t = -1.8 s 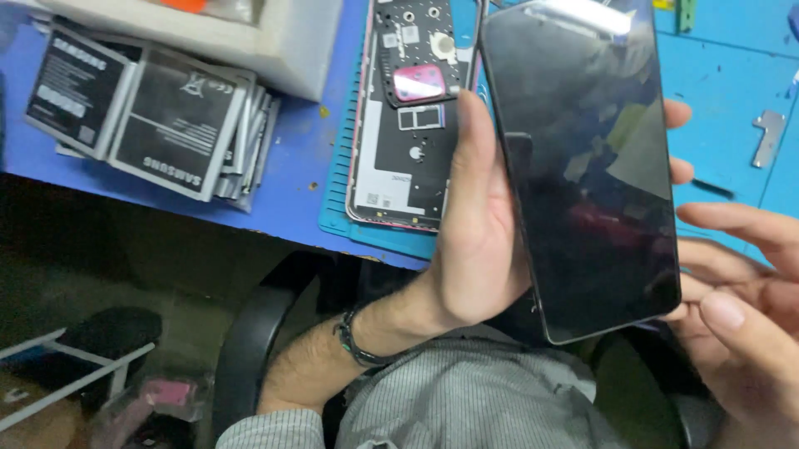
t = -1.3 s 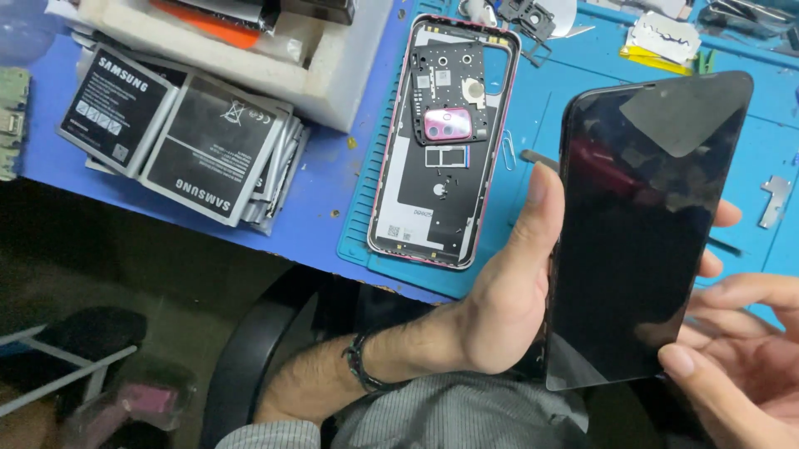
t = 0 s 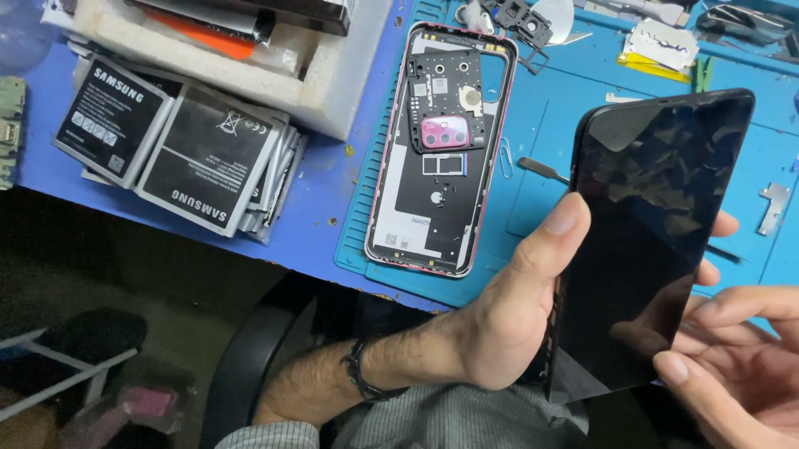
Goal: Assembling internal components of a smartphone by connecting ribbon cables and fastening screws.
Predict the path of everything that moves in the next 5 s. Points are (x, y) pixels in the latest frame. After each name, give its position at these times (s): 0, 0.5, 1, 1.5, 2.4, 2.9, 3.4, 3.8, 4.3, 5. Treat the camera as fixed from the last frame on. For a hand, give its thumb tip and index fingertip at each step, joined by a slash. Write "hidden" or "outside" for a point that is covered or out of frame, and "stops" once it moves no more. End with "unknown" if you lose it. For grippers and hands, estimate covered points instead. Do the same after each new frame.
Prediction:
opened smartphone body: (647, 243) (648, 242) (644, 242) (656, 257) (680, 330) (651, 318) (644, 317) (627, 311) (620, 309) (618, 309)
left hand: (563, 196)/(609, 140) (552, 198)/(587, 132) (549, 198)/(598, 172) (547, 237)/(583, 196) (672, 426)/(710, 246) (599, 355)/(595, 245) (620, 330)/(567, 245) (568, 263)/(559, 248) (554, 256)/(556, 248) (558, 259)/(557, 248)
right hand: (655, 363)/(701, 309) (658, 365)/(704, 312) (649, 357)/(699, 311) (623, 362)/(722, 263) (748, 393)/(754, 377) (702, 395)/(711, 362) (722, 354)/(718, 308) (663, 306)/(640, 273) (653, 304)/(630, 274) (632, 319)/(621, 281)

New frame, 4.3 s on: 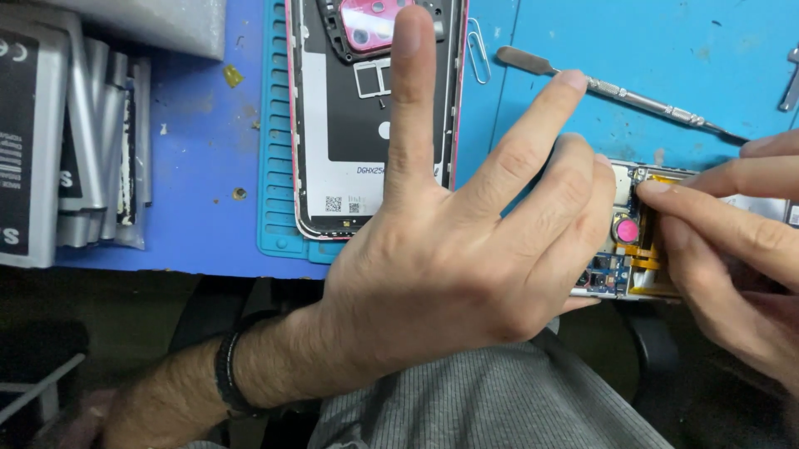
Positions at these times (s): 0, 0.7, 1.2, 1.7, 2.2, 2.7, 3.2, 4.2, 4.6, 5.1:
opened smartphone body: (662, 234) (661, 236) (663, 240) (663, 238) (663, 237) (663, 238) (667, 239) (727, 245) (708, 233) (710, 225)
left hand: (597, 184)/(580, 168) (604, 188)/(582, 167) (613, 199)/(587, 172) (611, 199)/(586, 173) (603, 196)/(586, 169) (595, 193)/(588, 168) (606, 195)/(586, 170) (700, 311)/(623, 164) (669, 284)/(648, 164) (712, 279)/(642, 144)
right hand: (679, 212)/(649, 180) (657, 237)/(639, 191) (670, 239)/(642, 195) (690, 248)/(662, 186) (693, 240)/(658, 186) (677, 237)/(653, 189) (673, 232)/(647, 196) (691, 340)/(770, 163) (676, 306)/(782, 147) (674, 297)/(731, 188)

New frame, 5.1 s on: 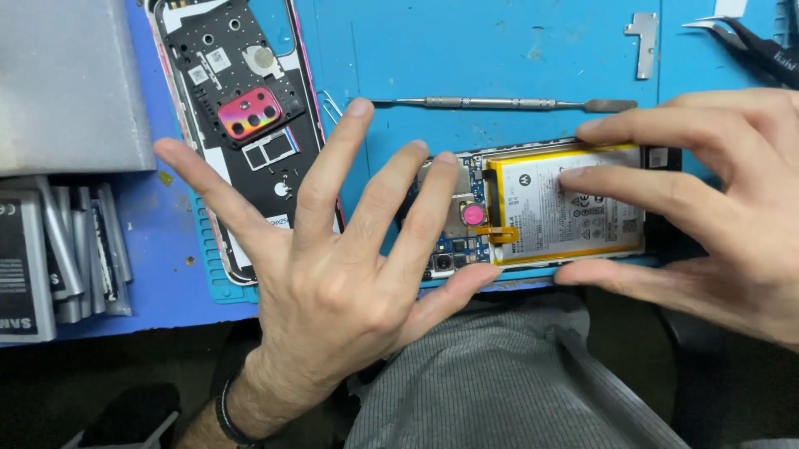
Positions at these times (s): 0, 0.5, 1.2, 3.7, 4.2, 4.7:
opened smartphone body: (543, 210) (529, 210) (518, 207) (511, 214) stops
black motherboard cover with pink camera lens: (232, 75) (232, 75) (232, 75) hidden (509, 99) (353, 165)
left hand: (522, 261)/(448, 159) (467, 250)/(454, 214) outside/(32, 220) unknown
right hand: (562, 277)/(575, 170) (746, 176)/(728, 168) (468, 231)/(455, 180) (508, 192)/(524, 99) (523, 180)/(520, 99) (476, 219)/(459, 181)

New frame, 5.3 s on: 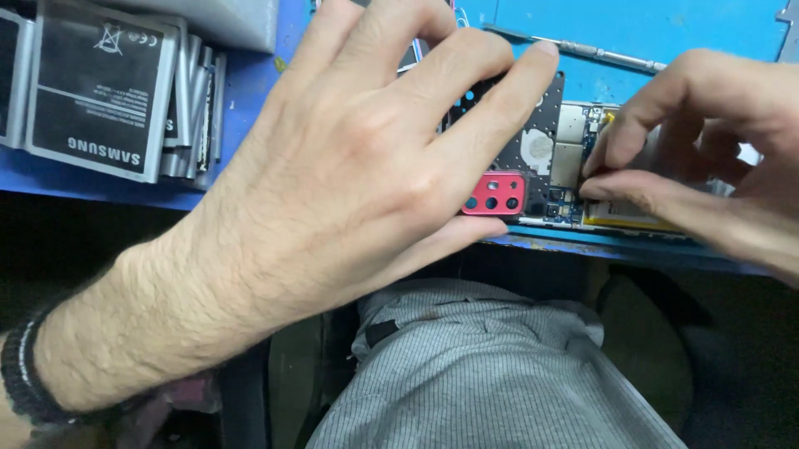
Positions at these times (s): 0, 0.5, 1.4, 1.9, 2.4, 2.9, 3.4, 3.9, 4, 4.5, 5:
black motherboard cover with pink camera lens: (509, 143) (550, 163) (549, 166) (554, 174) (556, 175) (553, 173) (550, 171) (553, 170) (556, 169) (572, 186) (541, 178)
left hand: (503, 236)/(528, 51) (550, 242)/(576, 89) (554, 228)/(568, 110) (554, 214)/(552, 127) (576, 241)/(560, 123) (571, 229)/(564, 121) (530, 238)/(510, 126) (544, 215)/(529, 119) (542, 222)/(526, 132) (545, 220)/(529, 155) (507, 224)/(505, 119)
right hand: (584, 189)/(598, 134) (650, 223)/(635, 194) (641, 213)/(633, 185) (613, 228)/(609, 194) (607, 248)/(599, 183) (639, 216)/(624, 186) (643, 221)/(610, 182) (637, 224)/(625, 188) (633, 224)/(624, 195) (640, 257)/(602, 231) (606, 264)/(551, 227)

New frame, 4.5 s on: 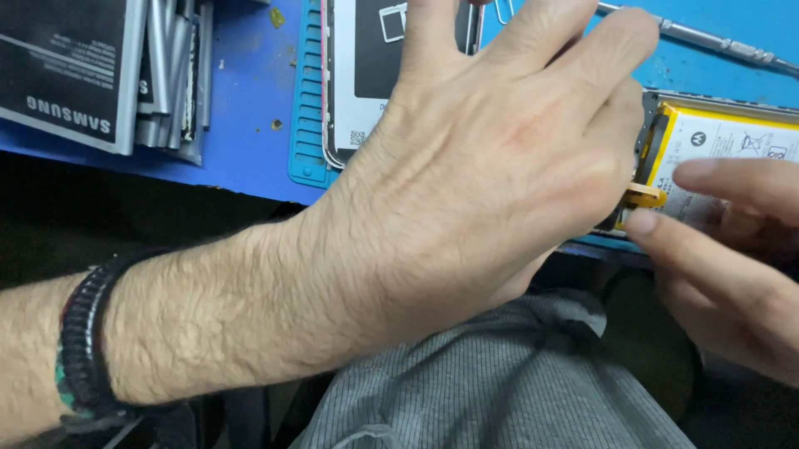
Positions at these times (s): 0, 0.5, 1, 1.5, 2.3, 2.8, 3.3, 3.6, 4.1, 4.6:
black motherboard cover with pink camera lens: (630, 162) (578, 158) (578, 157) (523, 150) (504, 120) (519, 120) (560, 103) (592, 128) (663, 71) (669, 59)
left hand: (586, 202)/(582, 120) (539, 203)/(562, 68) (521, 117)/(511, 147) (480, 150)/(465, 154) (450, 207)/(464, 189) (479, 169)/(487, 149) (501, 156)/(519, 130) (549, 264)/(534, 94) (577, 64)/(563, 127) (585, 91)/(568, 143)
right hand: (686, 250)/(648, 218) (650, 257)/(590, 210) (635, 249)/(583, 222) (584, 232)/(529, 174) (606, 220)/(553, 179) (618, 231)/(548, 178) (607, 218)/(544, 183) (601, 258)/(555, 191) (608, 244)/(587, 211) (578, 248)/(579, 213)

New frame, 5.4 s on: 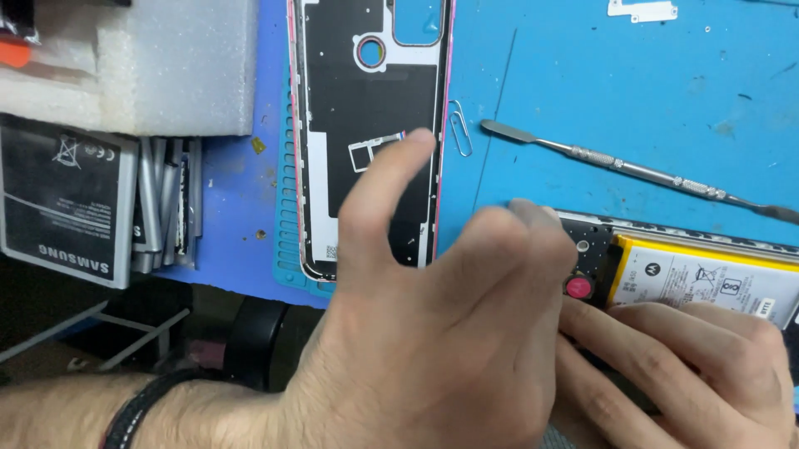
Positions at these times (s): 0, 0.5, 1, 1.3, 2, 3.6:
black motherboard cover with pink camera lens: (582, 259) (573, 323) (538, 330) (502, 344) (454, 314) (467, 339)
left hand: (510, 273)/(526, 269) (553, 289)/(558, 244) (579, 326)/(564, 236) (502, 436)/(471, 278) (438, 322)/(461, 281) (204, 204)/(265, 230)
right hand: (541, 363)/(543, 328) (555, 368)/(552, 331) (596, 383)/(564, 349) (631, 400)/(605, 362) (536, 341)/(510, 283) unknown

